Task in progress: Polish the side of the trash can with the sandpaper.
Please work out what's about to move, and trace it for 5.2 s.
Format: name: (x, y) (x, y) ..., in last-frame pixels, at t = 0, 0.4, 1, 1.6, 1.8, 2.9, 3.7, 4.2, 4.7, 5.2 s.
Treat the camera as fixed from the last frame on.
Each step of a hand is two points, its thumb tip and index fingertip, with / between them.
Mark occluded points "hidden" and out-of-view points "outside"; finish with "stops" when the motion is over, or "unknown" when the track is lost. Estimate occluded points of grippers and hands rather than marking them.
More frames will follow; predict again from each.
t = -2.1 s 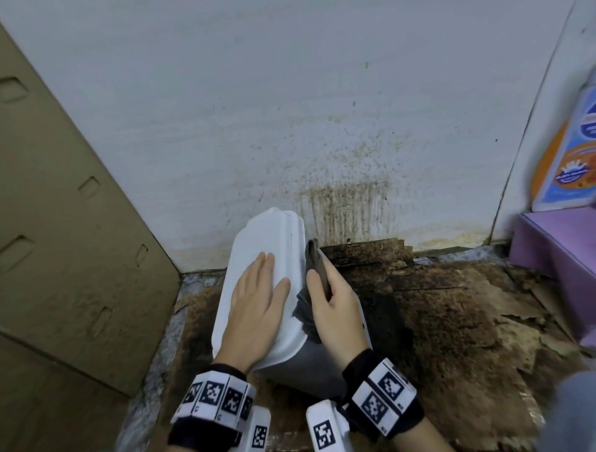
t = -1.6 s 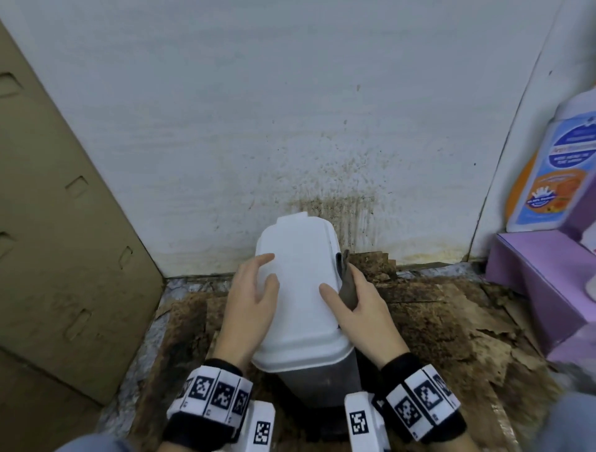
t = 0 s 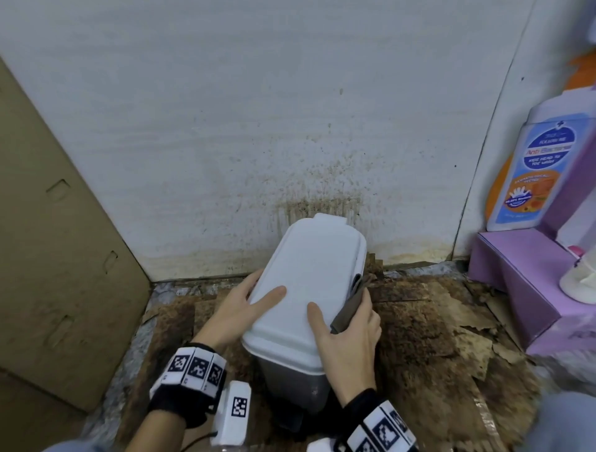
grey trash can with white lid: (305, 312) (298, 311) (297, 308) (306, 314) (305, 313) (316, 315) (281, 313) (269, 312) (260, 309) (255, 306)
dark folded sandpaper: (348, 306) (346, 264) (349, 236) (378, 274) (386, 265) (412, 273) (348, 271) (305, 298) (288, 296) (296, 294)
left hand: (285, 285)/(278, 267) (272, 288)/(254, 285) (263, 301)/(252, 311) (244, 273)/(235, 270) (245, 279)/(225, 277) (250, 270)/(234, 259) (281, 266)/(274, 235) (256, 261)/(253, 236) (233, 261)/(235, 235) (222, 261)/(226, 235)
right hand: (310, 306)/(364, 283) (322, 262)/(359, 243) (323, 236)/(346, 221) (362, 266)/(397, 259) (378, 256)/(398, 250) (417, 272)/(417, 264) (358, 252)/(349, 241) (317, 266)/(312, 250) (292, 285)/(294, 257) (303, 291)/(303, 267)

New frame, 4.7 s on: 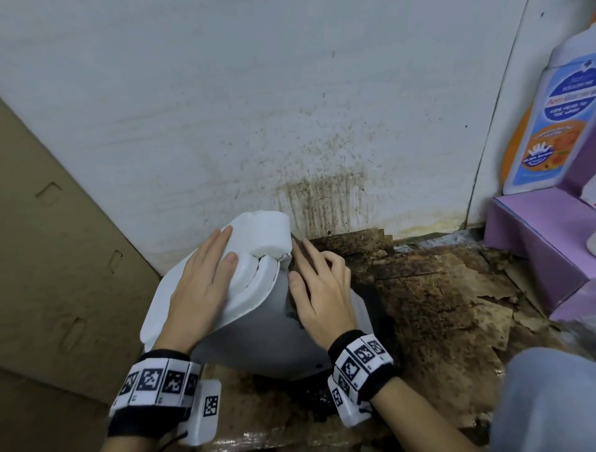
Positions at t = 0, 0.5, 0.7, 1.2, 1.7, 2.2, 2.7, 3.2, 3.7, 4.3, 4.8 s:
grey trash can with white lid: (263, 301) (258, 299) (256, 300) (249, 300) (246, 300) (245, 302) (243, 302) (245, 302) (241, 306) (244, 304) (247, 306)
dark folded sandpaper: (292, 284) (301, 281) (336, 302) (273, 279) (343, 312) (275, 277) (334, 303) (265, 276) (326, 296) (266, 275) (339, 305)
left hand: (229, 254)/(230, 226) (217, 255)/(220, 226) (212, 255)/(217, 226) (203, 258)/(208, 229) (194, 256)/(200, 231) (192, 258)/(200, 232) (191, 255)/(200, 230) (197, 258)/(205, 231) (195, 257)/(202, 231) (199, 258)/(205, 231) (203, 260)/(210, 232)
right hand: (295, 272)/(295, 243) (308, 277)/(307, 251) (340, 295)/(339, 275) (285, 272)/(282, 242) (350, 306)/(346, 286) (284, 277)/(283, 248) (344, 303)/(339, 281) (279, 270)/(276, 241) (333, 292)/(329, 272) (276, 258)/(273, 231) (343, 292)/(340, 275)

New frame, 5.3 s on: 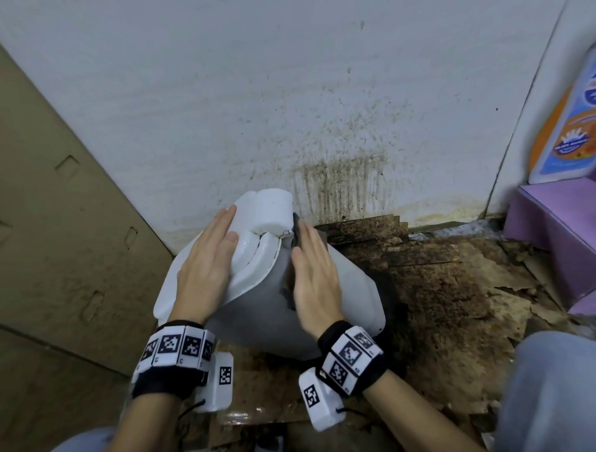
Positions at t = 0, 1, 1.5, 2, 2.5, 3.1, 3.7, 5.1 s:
grey trash can with white lid: (267, 282) (270, 282) (272, 282) (276, 284) (313, 282) (345, 288) (337, 289) (354, 282)
dark folded sandpaper: (292, 261) (352, 296) (341, 265) (323, 208) (399, 213) (446, 238) (453, 270) (421, 246)
left hand: (229, 233)/(233, 205) (228, 231)/(233, 204) (235, 229)/(239, 202) (274, 229)/(268, 199) (263, 220)/(264, 207) (275, 244)/(257, 247) (261, 230)/(251, 238) (328, 255)/(286, 228)
right hand: (300, 249)/(300, 220) (359, 283)/(360, 267) (350, 259)/(341, 245) (325, 193)/(324, 176) (377, 212)/(390, 188) (426, 235)/(442, 212) (455, 267)/(446, 255) (395, 245)/(404, 226)

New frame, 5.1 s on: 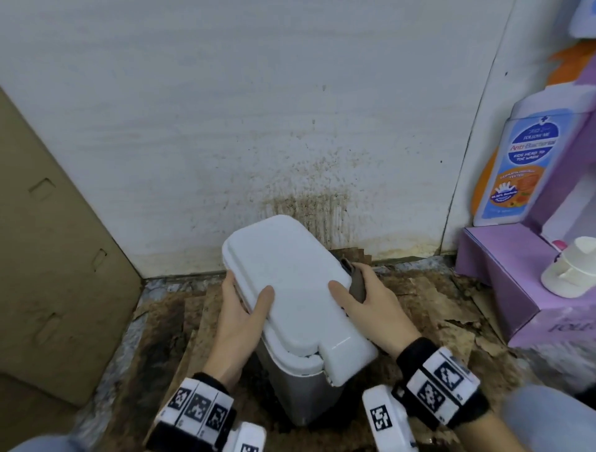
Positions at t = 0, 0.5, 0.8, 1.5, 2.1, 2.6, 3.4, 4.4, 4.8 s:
grey trash can with white lid: (296, 312) (292, 317) (286, 321) (253, 327) (243, 324) (233, 321) stops
dark folded sandpaper: (356, 281) (345, 312) (344, 299) (298, 311) (258, 308) (305, 352) (259, 334) (256, 325) (299, 356)
left hand: (272, 286)/(241, 259) (262, 285)/(258, 253) (257, 283)/(250, 253) (268, 304)/(250, 266) (240, 305)/(224, 265) (232, 303)/(220, 266) (223, 301)/(211, 267) (228, 301)/(215, 266) (231, 302)/(219, 265)
right hand: (331, 280)/(346, 262) (332, 311)/(346, 288) (334, 302)/(338, 281) (301, 301)/(294, 285) (257, 325)/(263, 294) (309, 357)/(309, 336) (266, 341)/(268, 310) (264, 336)/(265, 303) (301, 361)/(301, 337)

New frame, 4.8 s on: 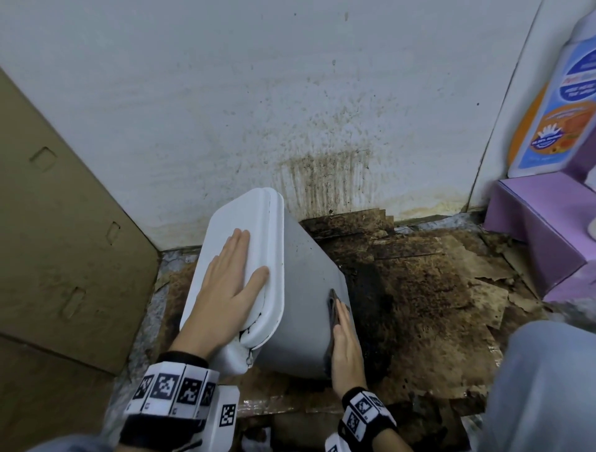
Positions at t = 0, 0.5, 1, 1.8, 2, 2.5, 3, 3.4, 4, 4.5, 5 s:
dark folded sandpaper: (332, 319) (306, 303) (312, 311) (289, 290) (305, 306) (339, 324) (313, 314) (278, 266) (303, 261) (328, 283) (277, 251)
left hand: (264, 265)/(246, 227) (261, 265)/(244, 226) (261, 265)/(242, 227) (261, 265)/(244, 227) (262, 265)/(244, 228) (257, 264)/(241, 227) (254, 263)/(238, 227) (250, 270)/(236, 229) stops
right hand: (336, 323)/(333, 300) (315, 304)/(313, 275) (320, 316)/(315, 287) (298, 304)/(294, 271) (316, 317)/(311, 287) (340, 320)/(344, 302) (317, 309)/(321, 283) (278, 271)/(283, 242) (305, 265)/(309, 242) (326, 280)/(333, 264) (276, 253)/(280, 226)

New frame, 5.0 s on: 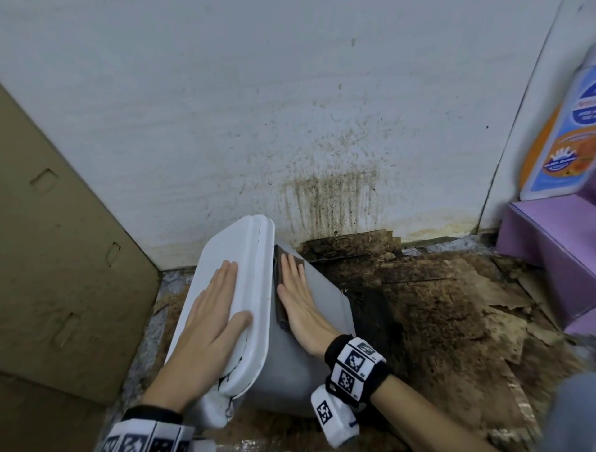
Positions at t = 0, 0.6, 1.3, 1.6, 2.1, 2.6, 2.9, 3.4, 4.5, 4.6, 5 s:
dark folded sandpaper: (280, 281) (330, 308) (282, 284) (313, 297) (330, 310) (283, 297) (333, 342) (300, 333) (319, 351) (311, 343) (289, 316)
left hand: (248, 310)/(237, 261) (244, 310)/(233, 261) (245, 309)/(233, 262) (243, 310)/(233, 261) (249, 308)/(237, 262) (253, 310)/(242, 260) (256, 307)/(241, 260) (255, 304)/(242, 259) (250, 309)/(237, 260) (250, 309)/(238, 260) (254, 298)/(242, 259)
right hand: (280, 284)/(285, 255) (327, 306)/(333, 287) (280, 280)/(281, 251) (312, 291)/(315, 269) (332, 301)/(338, 289) (287, 303)/(293, 273) (334, 346)/(342, 321) (304, 337)/(309, 307) (316, 354)/(324, 329) (311, 351)/(315, 325) (292, 321)/(288, 292)

